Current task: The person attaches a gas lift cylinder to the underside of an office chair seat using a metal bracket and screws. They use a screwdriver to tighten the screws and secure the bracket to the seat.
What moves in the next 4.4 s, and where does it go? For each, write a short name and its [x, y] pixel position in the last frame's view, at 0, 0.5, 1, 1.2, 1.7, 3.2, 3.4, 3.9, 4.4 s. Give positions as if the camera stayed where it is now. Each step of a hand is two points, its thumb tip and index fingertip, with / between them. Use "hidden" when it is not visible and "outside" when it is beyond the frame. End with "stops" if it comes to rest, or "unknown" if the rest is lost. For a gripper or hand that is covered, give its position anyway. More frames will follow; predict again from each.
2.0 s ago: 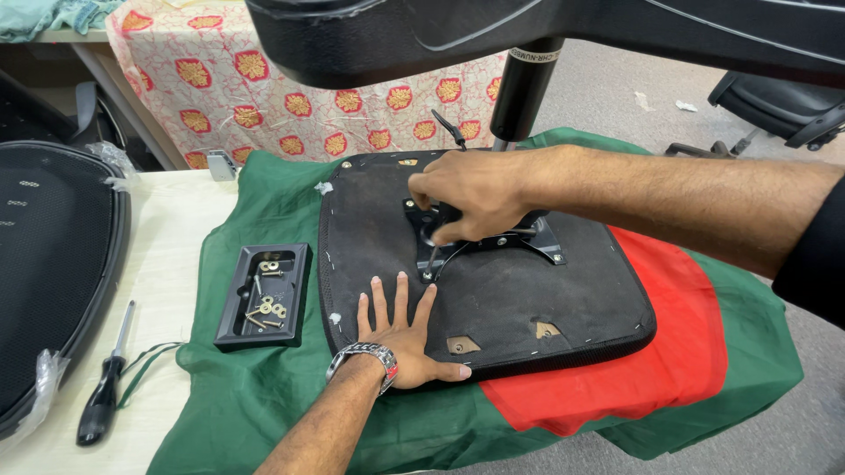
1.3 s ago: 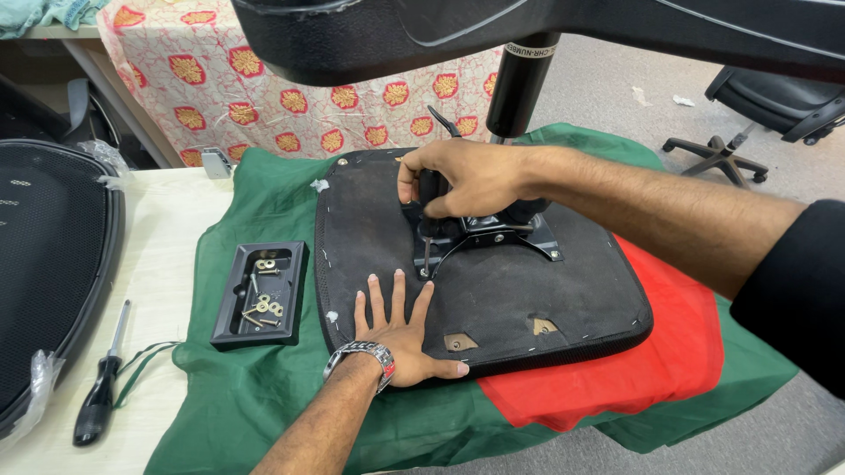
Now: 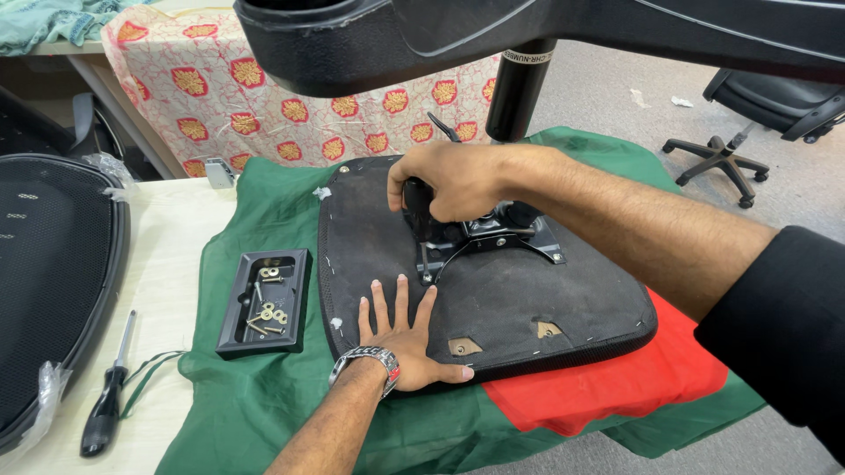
black-handled screwdriver: [420, 214] [427, 213] [434, 221] [440, 219] [440, 222] [437, 207] [430, 206] [413, 213] [425, 225]
left hand: [469, 384]/[428, 289] [471, 383]/[429, 290] [470, 382]/[427, 289] [469, 385]/[428, 289] [472, 384]/[428, 290] [469, 385]/[428, 289] [465, 380]/[428, 288] [392, 194]/[394, 180] [450, 205]/[437, 185]
right hand: [436, 215]/[397, 207] [438, 226]/[423, 215] [416, 217]/[431, 214] [437, 228]/[420, 209] [409, 205]/[432, 211] [437, 219]/[432, 174] [424, 223]/[419, 177] [404, 233]/[403, 213] [455, 253]/[459, 219]

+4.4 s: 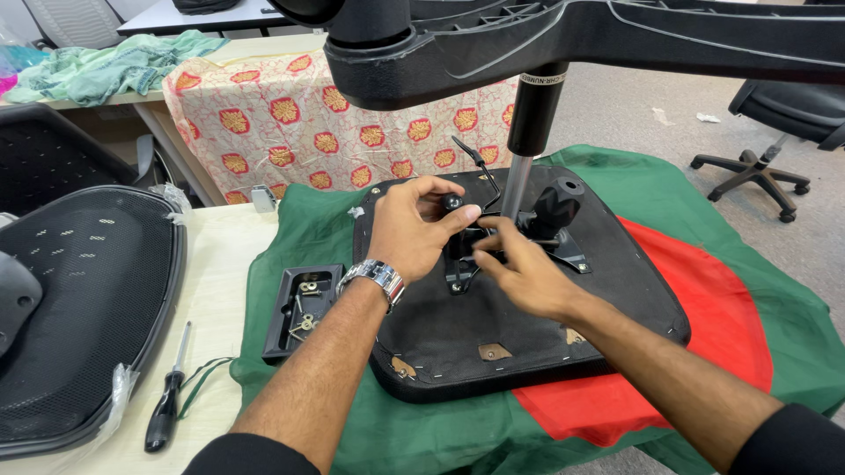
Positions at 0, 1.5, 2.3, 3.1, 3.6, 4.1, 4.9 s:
black-handled screwdriver: [453, 230] [445, 220] [457, 223] [469, 223] [477, 225] [480, 221] [472, 221]
left hand: [474, 211]/[462, 194] [461, 195]/[454, 171] [478, 207]/[470, 182] [488, 210]/[455, 202] [495, 179]/[497, 196] [514, 212]/[491, 219] [520, 210]/[493, 216]
right hand: [480, 257]/[484, 227] [567, 308]/[585, 274] stops

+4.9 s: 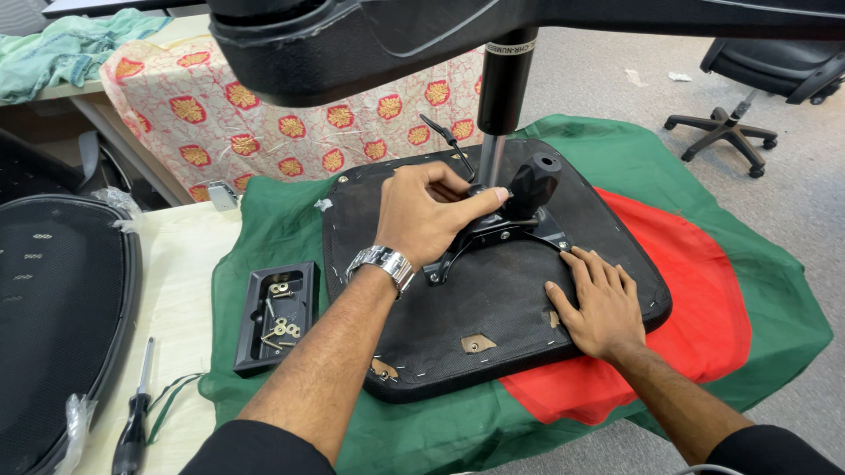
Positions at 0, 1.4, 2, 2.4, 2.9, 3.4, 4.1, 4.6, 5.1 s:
black-handled screwdriver: [445, 211] [459, 197] [455, 214] [451, 210] [456, 208] [448, 218] [453, 215] [447, 213] [443, 218]
left hand: [496, 196]/[468, 203] [501, 192]/[462, 189] [477, 168]/[477, 205] [465, 164]/[475, 194] [489, 202]/[456, 193] [465, 167]/[477, 196] [461, 166]/[471, 194] [485, 196]/[440, 202] [444, 168]/[466, 196]

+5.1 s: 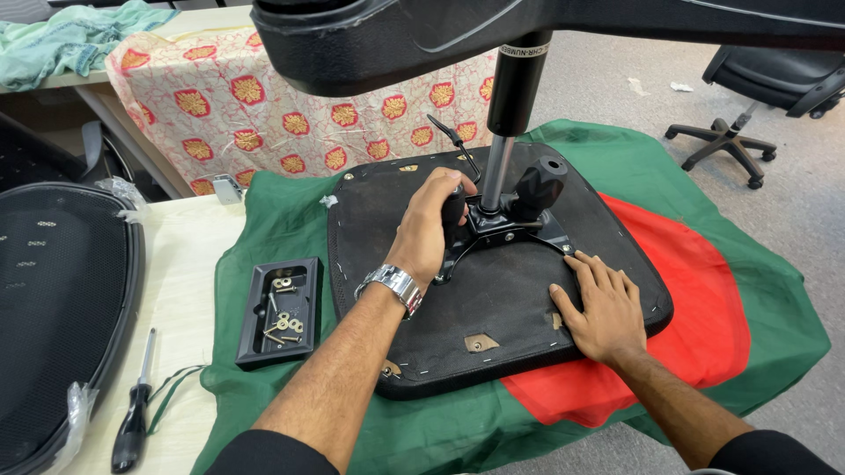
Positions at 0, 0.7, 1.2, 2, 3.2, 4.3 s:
black-handled screwdriver: [452, 219] [453, 212] [481, 222] [453, 223] [452, 206] [443, 200]
left hand: [454, 170]/[475, 198] [482, 188]/[453, 198] [520, 210]/[507, 214] [492, 213]/[478, 231] [482, 172]/[469, 191] [484, 201]/[450, 174]

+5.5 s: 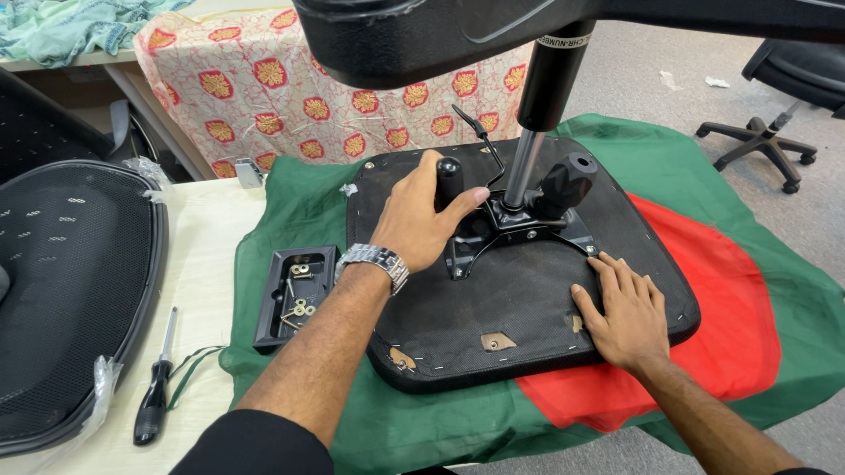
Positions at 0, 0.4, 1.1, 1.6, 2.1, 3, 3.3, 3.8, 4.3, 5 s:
black-handled screwdriver: [450, 195] [456, 201] [483, 199] [491, 213] [482, 214] [468, 208] [468, 207] [473, 199] [463, 203] [456, 204]
left hand: [487, 194]/[452, 175] [473, 221]/[451, 179] [476, 358]/[418, 267] stops
right hand: [577, 292]/[596, 259] [527, 233]/[531, 214] [474, 201]/[479, 179] [493, 219]/[484, 191] [473, 208]/[478, 188] [449, 221]/[463, 186] [446, 219]/[456, 193] [461, 198]/[469, 175] [448, 208]/[457, 187] [444, 209]/[446, 190]

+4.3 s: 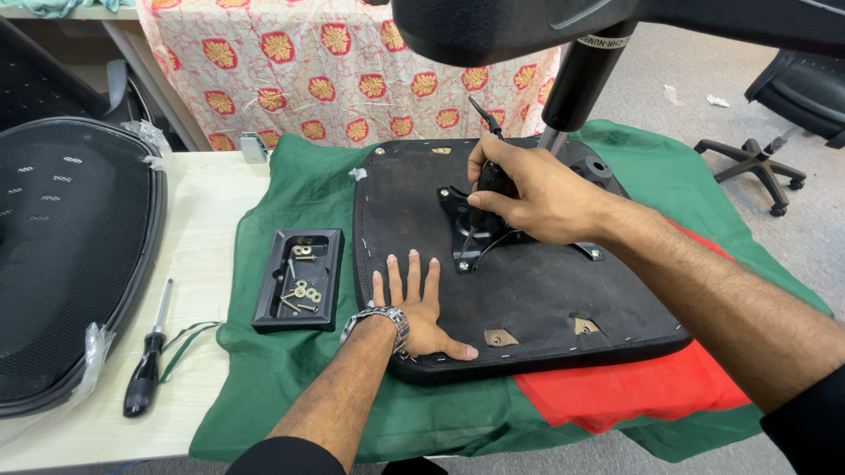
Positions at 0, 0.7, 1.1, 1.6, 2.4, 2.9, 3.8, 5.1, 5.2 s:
right hand: [471, 201]/[480, 181] [466, 202]/[470, 183] [477, 199]/[481, 182] [462, 198]/[473, 177] [448, 176]/[478, 207] [451, 182]/[476, 170] [484, 188]/[498, 179] [495, 215]/[489, 191] [493, 217]/[486, 193]

